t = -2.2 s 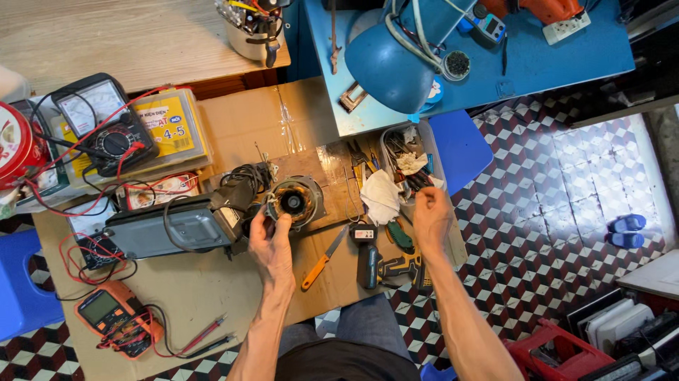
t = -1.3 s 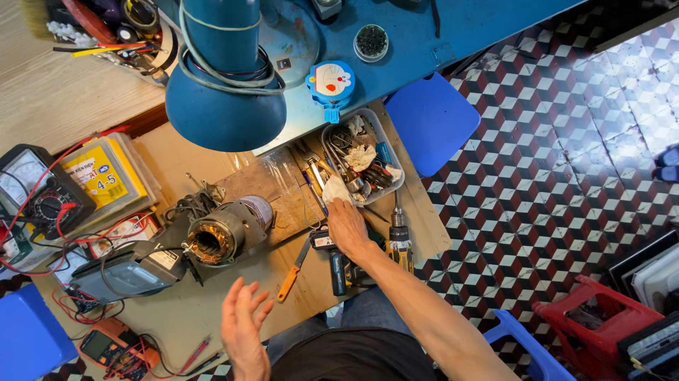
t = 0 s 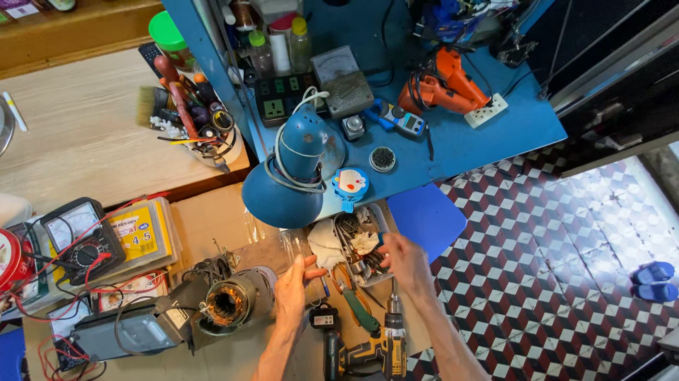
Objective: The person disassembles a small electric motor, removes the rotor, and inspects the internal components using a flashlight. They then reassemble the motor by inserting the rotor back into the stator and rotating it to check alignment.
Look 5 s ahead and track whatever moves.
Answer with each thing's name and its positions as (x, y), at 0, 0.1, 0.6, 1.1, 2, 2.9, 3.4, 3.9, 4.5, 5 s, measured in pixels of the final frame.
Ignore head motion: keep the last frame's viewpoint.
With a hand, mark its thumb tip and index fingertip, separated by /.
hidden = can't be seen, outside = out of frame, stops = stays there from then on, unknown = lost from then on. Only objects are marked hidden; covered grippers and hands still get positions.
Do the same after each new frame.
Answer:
round metal motor housing with copper windings: (233, 301) (233, 301) (233, 301) (250, 283) (247, 287) (255, 285) (240, 288) stops
crumpled white tissue: (326, 243) (326, 243) (326, 243) (322, 234) (266, 262) stops
black flashlight with white label: (324, 319) (324, 319) (324, 319) (324, 319) (324, 319) (324, 319) (324, 319) (324, 319) (301, 311) (288, 338)
left hand: (298, 259)/(312, 257) (291, 255)/(312, 253) (281, 321)/(266, 306) (272, 297)/(215, 269) (263, 298)/(223, 270) (279, 294)/(232, 264) (247, 298)/(248, 277) (265, 291)/(290, 281) (235, 351)/(262, 344) (216, 337)/(225, 322)
right hand: (390, 237)/(383, 237) (405, 212)/(398, 212) (316, 254)/(317, 245) (312, 239)/(314, 235) (277, 318)/(265, 304) (373, 240)/(365, 235) (384, 196)/(364, 193) (410, 184)/(400, 179) (307, 316)/(314, 290) (317, 319)/(332, 301)

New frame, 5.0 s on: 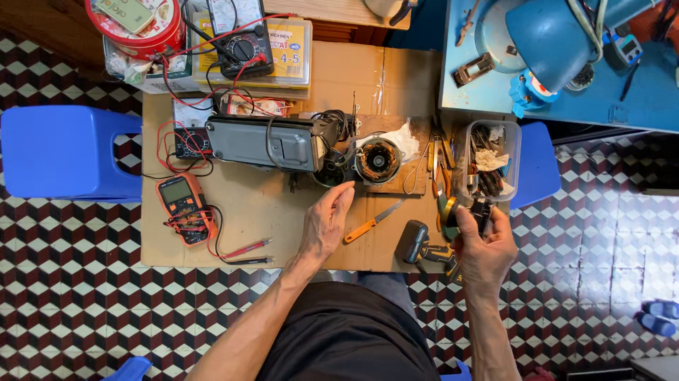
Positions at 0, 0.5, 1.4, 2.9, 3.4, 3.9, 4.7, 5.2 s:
black flashlight with white label: (472, 216) (435, 198) (410, 193) (400, 198) (400, 194) (409, 195) (471, 236) (436, 186)
left hand: (349, 193)/(350, 184) (383, 197)/(361, 144) (384, 193)/(362, 141) (389, 194)/(373, 144) (390, 194)/(374, 144) (390, 194)/(374, 144) (395, 186)/(384, 136) (389, 186)/(380, 141)
right hand: (462, 215)/(471, 206) (404, 198)/(452, 167) (385, 195)/(425, 160) (377, 200)/(417, 162) (376, 197)/(414, 160) (382, 196)/(424, 162) (457, 230)/(476, 219) (442, 183)/(439, 178)

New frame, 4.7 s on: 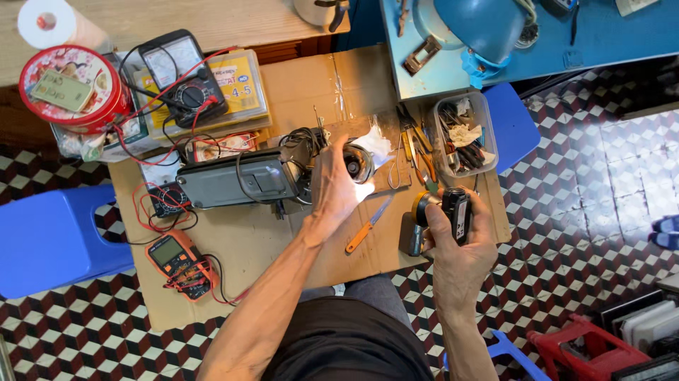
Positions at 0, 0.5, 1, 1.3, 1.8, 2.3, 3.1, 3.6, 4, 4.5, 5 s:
round metal motor housing with copper windings: (353, 164) (349, 170) (349, 168) (350, 168) (351, 169) (346, 167) (320, 168) (310, 183) (309, 184) (314, 180) (335, 171)
black flashlight with white label: (448, 214) (406, 173) (411, 167) (409, 163) (403, 164) (406, 163) (379, 162) (370, 172) (370, 174) (371, 173) (379, 168)
left hand: (370, 181)/(345, 137) (364, 184)/(342, 144) (364, 186)/(339, 142) (365, 184)/(340, 143) (366, 184)/(341, 142) (368, 178)/(334, 137) (322, 169)/(308, 147) (285, 175)/(299, 170) (283, 175)/(296, 169) (290, 176)/(305, 171) (356, 185)/(319, 152)
right hand: (433, 212)/(450, 196) (410, 169)/(408, 164) (422, 149)/(416, 161) (407, 150)/(408, 155) (402, 150)/(406, 152) (398, 154)/(406, 151) (396, 148)/(372, 153) (385, 160)/(365, 162) (384, 162)/(364, 164) (387, 161)/(365, 164) (397, 154)/(374, 158)

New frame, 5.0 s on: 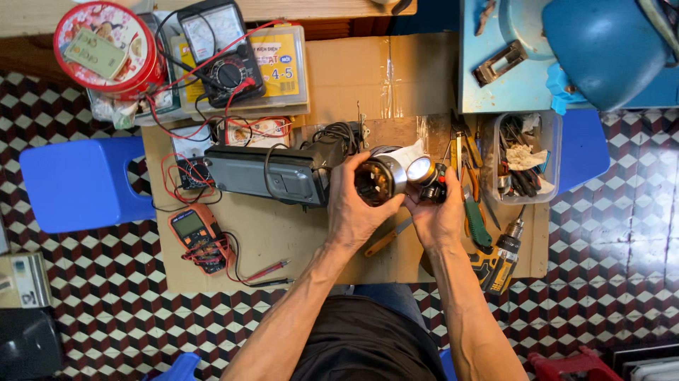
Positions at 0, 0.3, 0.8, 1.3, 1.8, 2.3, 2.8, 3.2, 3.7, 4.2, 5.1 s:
black flashlight with white label: (428, 178) (431, 173) (433, 170) (430, 169) (432, 167) (435, 166) (439, 176) (405, 207) (406, 207) (415, 205) (438, 204)
left hand: (399, 199)/(365, 155) (409, 198)/(377, 155) (409, 192)/(378, 149) (414, 196)/(372, 145) (405, 195)/(366, 142) (406, 199)/(367, 149) (406, 201)/(366, 148) (406, 196)/(361, 148) (387, 189)/(368, 165) (384, 175)/(377, 154) (376, 182)/(374, 173)
right hand: (453, 167)/(423, 165) (455, 161)/(422, 152) (451, 153)/(423, 141) (446, 152)/(412, 139) (444, 151)/(412, 137) (451, 149)/(423, 137) (438, 179)/(451, 173) (387, 209)/(410, 183) (387, 207)/(412, 182) (391, 204)/(424, 182) (411, 208)/(446, 188)

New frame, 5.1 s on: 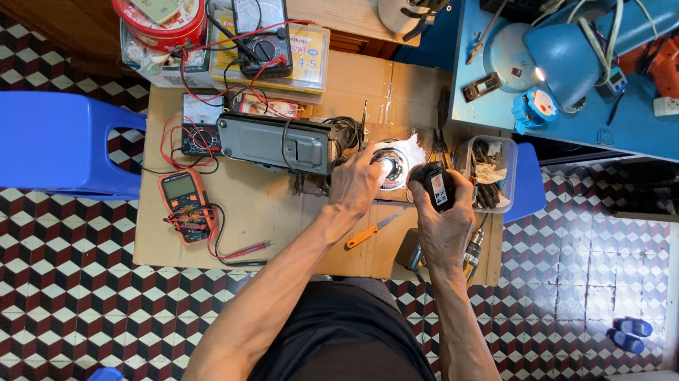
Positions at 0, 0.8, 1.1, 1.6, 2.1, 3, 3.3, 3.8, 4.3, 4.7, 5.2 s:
black flashlight with white label: (435, 185) (392, 211) (369, 199) (367, 192) (369, 193) (372, 214) (368, 201) (367, 193) (382, 196) stops
thin metal wire hook with looped handle: hidden hidden hidden hidden hidden (423, 186) (423, 186) (425, 203) (493, 175) (451, 161) (439, 165)
left hand: (380, 172)/(378, 165) (402, 234)/(384, 183) (384, 218)/(366, 173) (383, 209)/(365, 167) (387, 208)/(366, 168) (386, 234)/(368, 189) (384, 223)/(360, 176) (384, 211)/(358, 165) (398, 214)/(374, 171) stops
right hand: (414, 186)/(442, 175) (387, 224)/(408, 198) (395, 186)/(402, 170) (395, 175)/(393, 171) (401, 170)/(405, 176) (446, 197)/(442, 197) (424, 164)/(433, 174) (434, 177)/(438, 171) (472, 169)/(458, 168) (428, 163)/(426, 160) (422, 166)/(424, 163)

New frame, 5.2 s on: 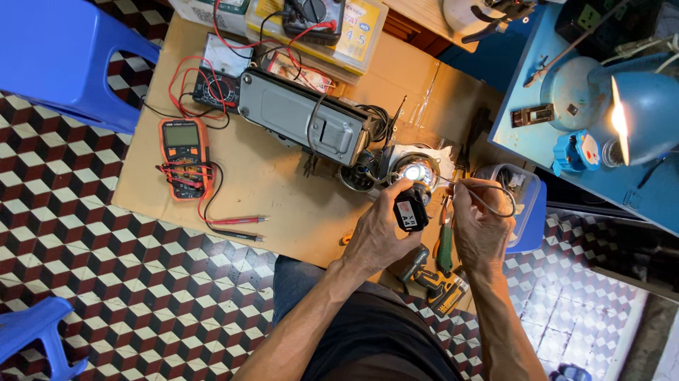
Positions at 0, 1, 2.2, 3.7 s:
thin metal wire hook with looped handle: (481, 193) (439, 187) (436, 180) (436, 182)
left hand: (422, 227)/(406, 181) (420, 222)/(398, 175) (416, 222)/(394, 177) (414, 221)/(389, 177)
right hand: (459, 188)/(461, 185) (428, 182)/(431, 173) (428, 179)/(431, 175) (429, 177)/(431, 168)

